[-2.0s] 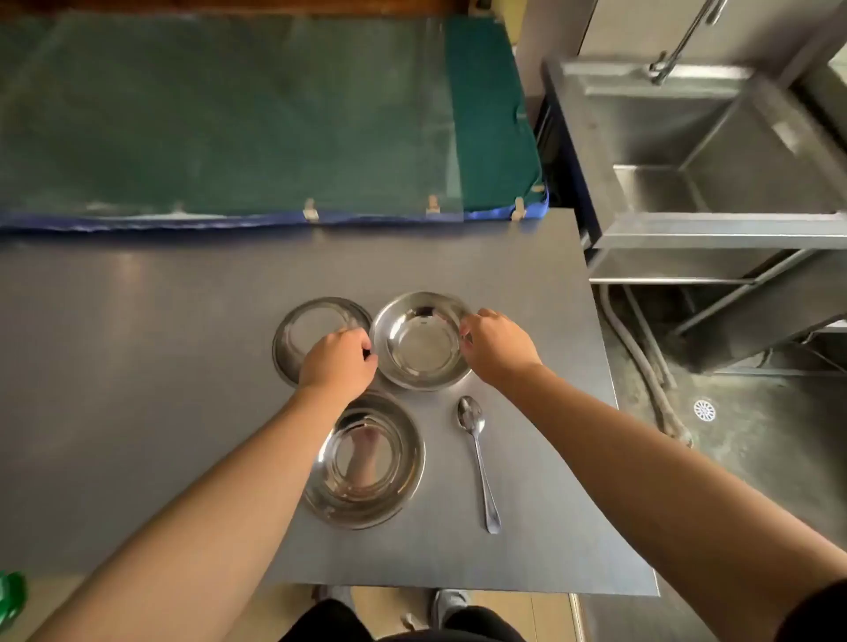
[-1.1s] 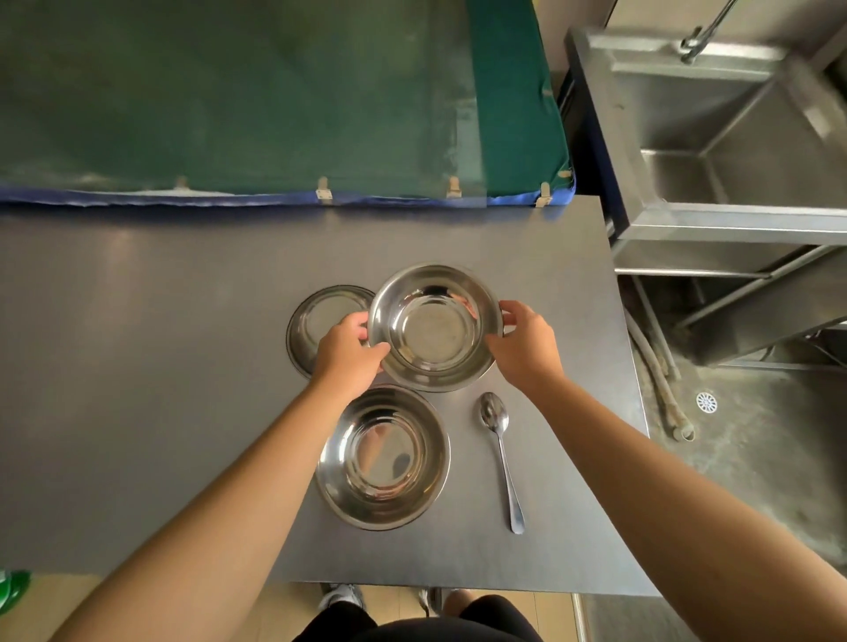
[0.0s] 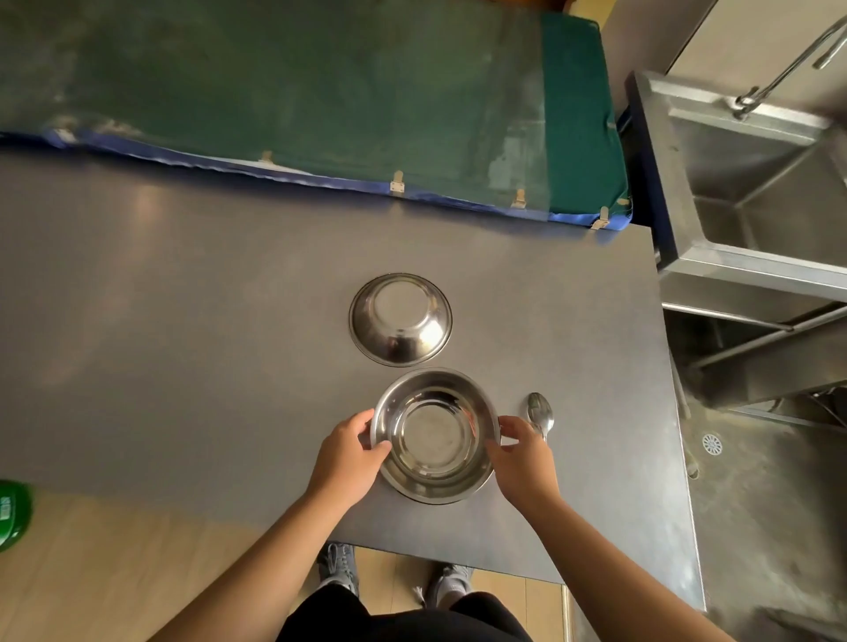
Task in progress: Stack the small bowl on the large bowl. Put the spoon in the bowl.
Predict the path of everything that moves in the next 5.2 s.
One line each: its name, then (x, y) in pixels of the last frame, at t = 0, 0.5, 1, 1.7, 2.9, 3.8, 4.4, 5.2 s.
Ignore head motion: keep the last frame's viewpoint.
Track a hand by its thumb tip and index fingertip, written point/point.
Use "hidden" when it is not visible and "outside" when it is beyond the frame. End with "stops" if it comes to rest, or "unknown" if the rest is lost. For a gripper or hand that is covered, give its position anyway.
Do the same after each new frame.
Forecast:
small steel bowl: (435, 434) (474, 407) (491, 386) (493, 396) (493, 396) (493, 396) hidden hidden
large steel bowl: (435, 450) (477, 418) (495, 392) hidden hidden hidden hidden hidden
small steel bowl: (400, 319) (400, 319) (400, 319) (401, 319) (360, 304) (474, 321) (498, 378) (446, 397)
left hand: (388, 443)/(380, 411) (439, 417)/(433, 386) (452, 371)/(434, 346) (380, 301)/(339, 305) (298, 283)/(316, 303) (410, 321)/(425, 296) (448, 360)/(452, 342) (394, 388)/(401, 361)
right hand: (488, 433)/(493, 420) (526, 413)/(524, 404) (529, 386)/(556, 372) (440, 284)/(453, 294) (403, 272)/(393, 274) (538, 338)/(537, 310) (555, 394)/(556, 377) (503, 423)/(507, 398)

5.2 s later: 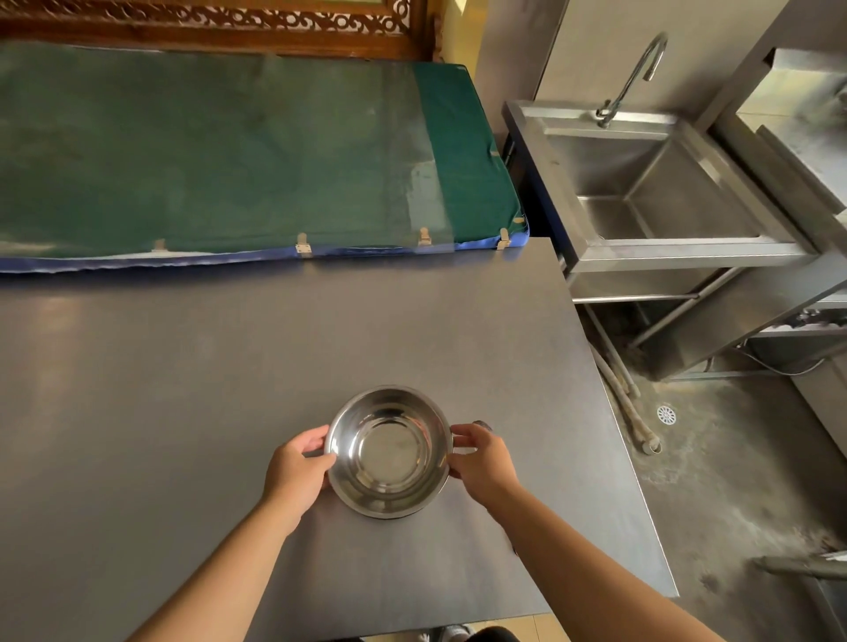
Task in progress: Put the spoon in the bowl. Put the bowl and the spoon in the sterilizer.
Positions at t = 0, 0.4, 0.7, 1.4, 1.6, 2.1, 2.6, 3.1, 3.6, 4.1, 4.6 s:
small steel bowl: (388, 450) (386, 453) (387, 454) (386, 454) (383, 455) (383, 456) (384, 455) (387, 445) (499, 386) outside hidden
metal spoon: (502, 496) (502, 496) (499, 481) (431, 428) (396, 447) (395, 465) (407, 470) (412, 466) (528, 425) outside hidden
left hand: (330, 456)/(333, 426) (329, 467)/(326, 444) (329, 474)/(330, 457) (331, 475)/(328, 462) (330, 475)/(325, 459) (327, 467)/(322, 453) (331, 446)/(327, 435) (330, 442)/(334, 422) (422, 356)/(430, 338) outside unknown
right hand: (448, 462)/(448, 436) (483, 460)/(485, 444) (494, 482)/(499, 475) (439, 447)/(439, 446) (404, 459)/(404, 455) (402, 465)/(401, 463) (435, 435)/(436, 416) (451, 462)/(441, 444) (582, 423)/(582, 405) outside unknown

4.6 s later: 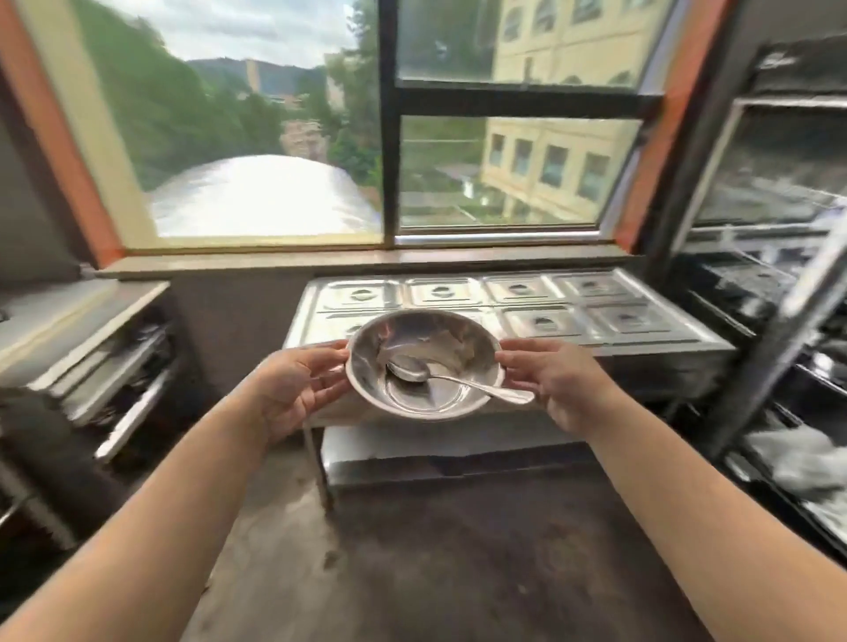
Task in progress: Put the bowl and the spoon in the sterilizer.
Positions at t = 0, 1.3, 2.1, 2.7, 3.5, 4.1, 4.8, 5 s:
small steel bowl: (423, 363) outside outside outside outside stops
metal spoon: (459, 380) outside outside outside outside outside outside outside
left hand: (346, 360)/(358, 348) outside outside outside outside outside outside outside
right hand: (497, 360)/(497, 351) outside outside outside outside outside outside outside

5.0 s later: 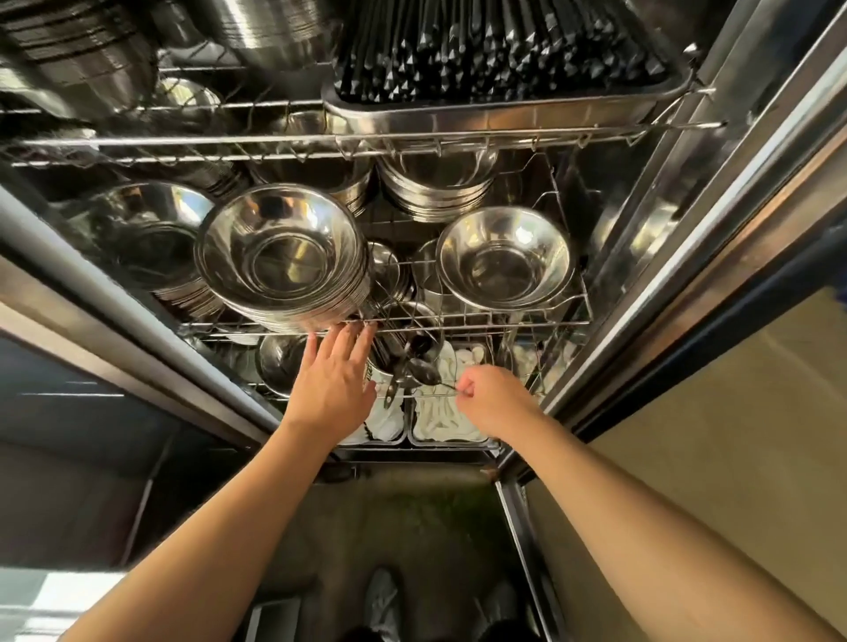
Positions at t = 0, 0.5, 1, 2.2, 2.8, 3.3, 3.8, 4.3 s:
small steel bowl: (504, 258) (504, 258) (504, 258) (497, 256) (496, 258) (462, 271) (445, 272) (446, 274)
metal spoon: (447, 385) (427, 339) hidden hidden hidden hidden hidden hidden
left hand: (376, 381)/(366, 319) (376, 377)/(365, 317) (381, 376)/(367, 319) (463, 316)/(444, 261) (486, 310)/(464, 248) (451, 323)/(427, 261) (429, 324)/(410, 268) (439, 325)/(411, 303)
right hand: (463, 392)/(459, 399) (452, 360)/(440, 360) (437, 362)/(433, 359) (503, 303)/(522, 263) (500, 321)/(538, 242) (468, 335)/(488, 278) (447, 335)/(486, 265) (501, 263)/(503, 242)

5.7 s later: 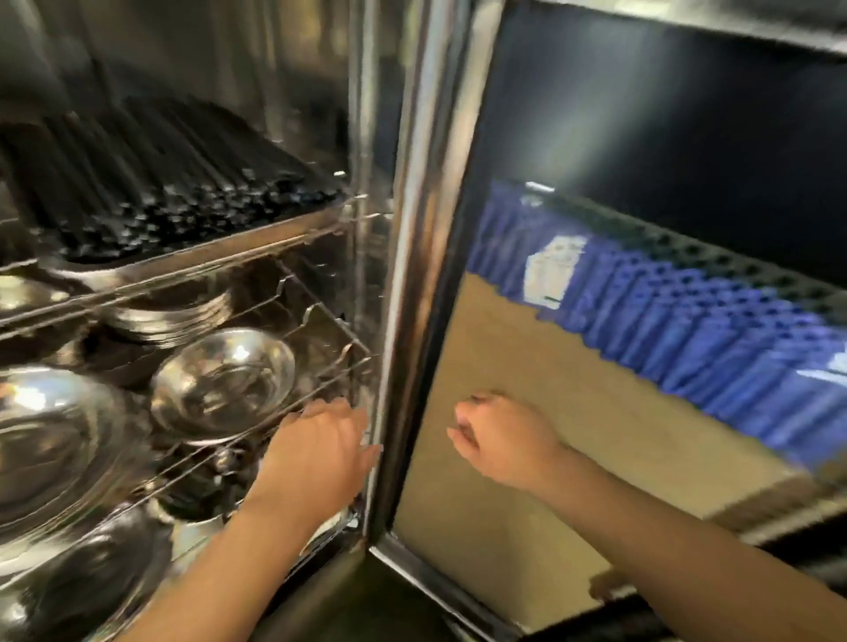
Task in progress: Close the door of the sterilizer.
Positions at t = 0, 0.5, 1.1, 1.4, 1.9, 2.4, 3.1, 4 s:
glass sterilizer door: (629, 338) (702, 371) outside outside hidden hidden outside outside
left hand: (385, 438)/(366, 418) outside outside outside unknown
right hand: (452, 426)/(467, 430) outside outside outside unknown

